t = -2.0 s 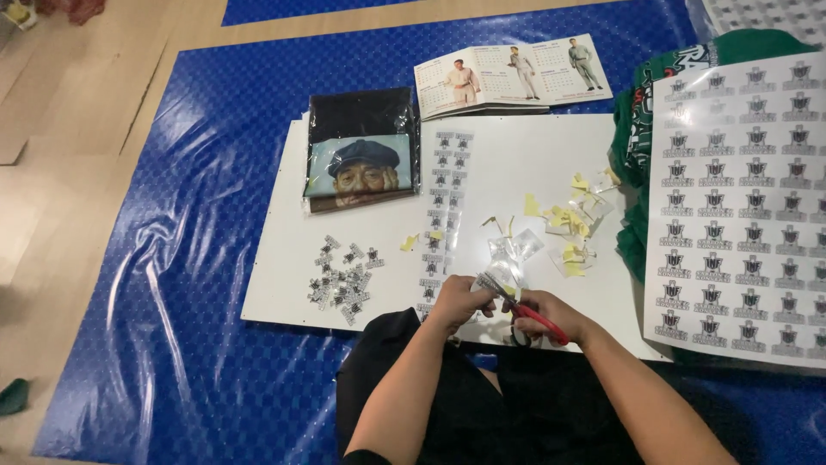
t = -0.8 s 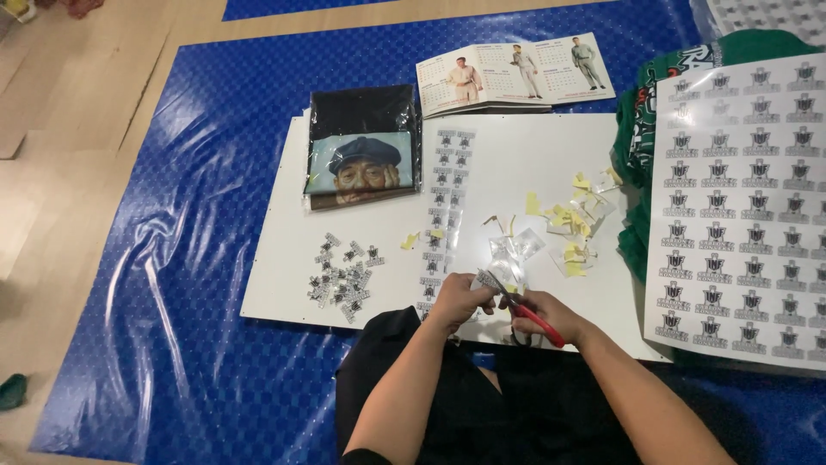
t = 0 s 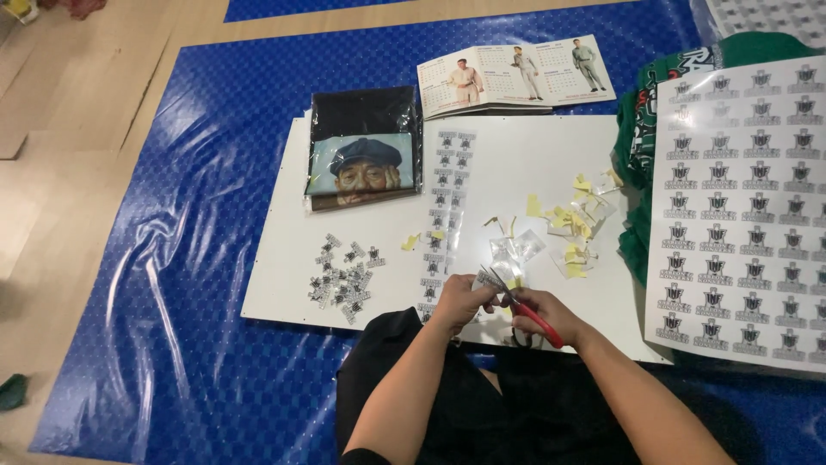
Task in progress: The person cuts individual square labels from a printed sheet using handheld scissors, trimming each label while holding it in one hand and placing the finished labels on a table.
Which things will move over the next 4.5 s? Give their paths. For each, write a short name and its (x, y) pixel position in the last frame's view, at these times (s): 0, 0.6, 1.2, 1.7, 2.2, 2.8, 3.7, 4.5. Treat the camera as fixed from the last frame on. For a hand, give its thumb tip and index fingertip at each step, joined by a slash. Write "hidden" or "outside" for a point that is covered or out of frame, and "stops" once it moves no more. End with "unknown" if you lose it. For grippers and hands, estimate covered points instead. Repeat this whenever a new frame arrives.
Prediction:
small printed logo label: (487, 280) (487, 282) (488, 281) (494, 286) (492, 288) (490, 279) (488, 279) (504, 286)

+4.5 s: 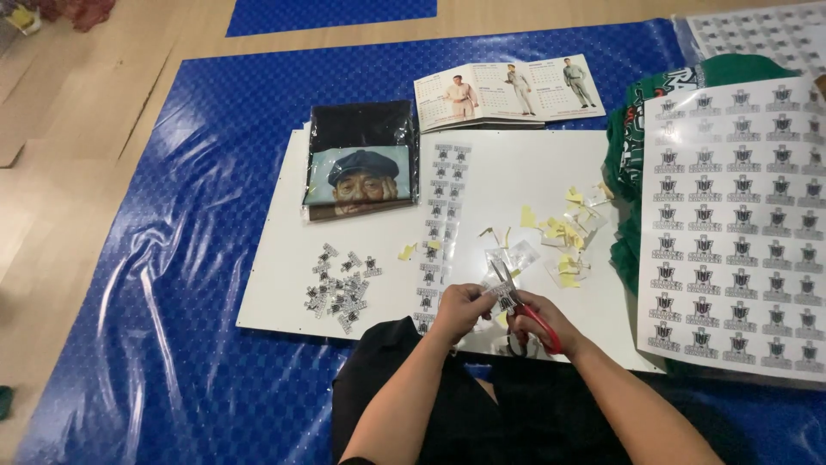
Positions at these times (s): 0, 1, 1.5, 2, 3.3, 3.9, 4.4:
small printed logo label: (501, 296) (504, 299) (506, 301) (511, 306) stops
right hand: (514, 320)/(499, 301) (511, 324)/(505, 309) (516, 324)/(499, 309) (509, 326)/(502, 310) (504, 327)/(506, 319) (506, 330)/(507, 319) (504, 328)/(502, 310)

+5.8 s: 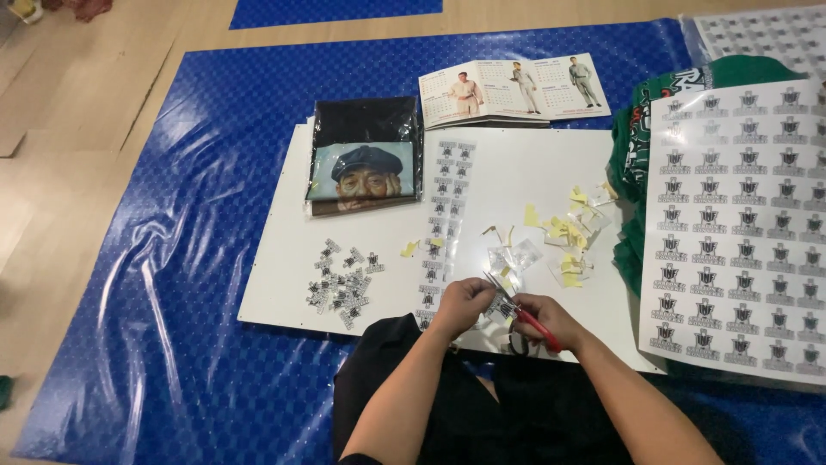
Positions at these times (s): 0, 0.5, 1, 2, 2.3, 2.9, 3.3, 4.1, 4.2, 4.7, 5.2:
small printed logo label: (501, 305) (502, 295) (500, 297) (499, 297) (498, 296) (486, 287) (477, 285) stops
left hand: (492, 295)/(496, 295) (494, 295)/(492, 297) (491, 296)/(489, 296) (493, 296)/(488, 297) (497, 299)/(493, 298) (484, 290)/(486, 286) (488, 286)/(484, 282) (486, 289)/(479, 283) stops

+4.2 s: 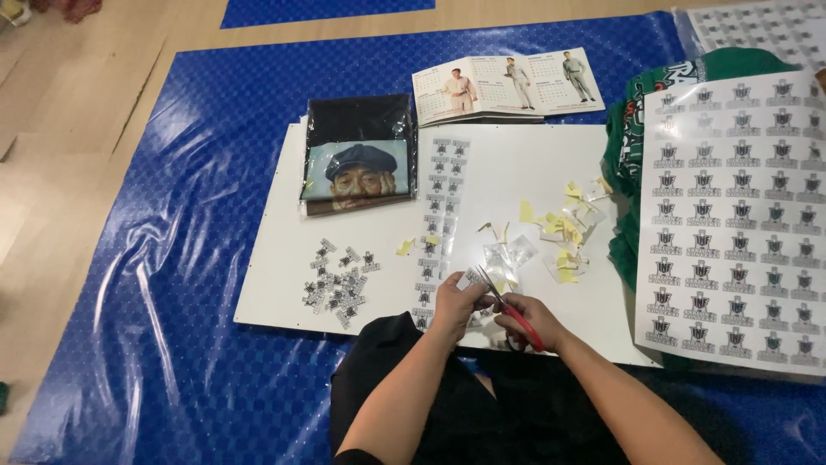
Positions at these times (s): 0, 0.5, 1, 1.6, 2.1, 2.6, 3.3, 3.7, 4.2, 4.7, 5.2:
left hand: (483, 289)/(476, 279) (485, 292)/(473, 277) (486, 292)/(473, 276) (488, 292)/(470, 274) (481, 293)/(464, 266) (480, 295)/(468, 266) (481, 296)/(469, 262) (479, 297)/(469, 261) stops

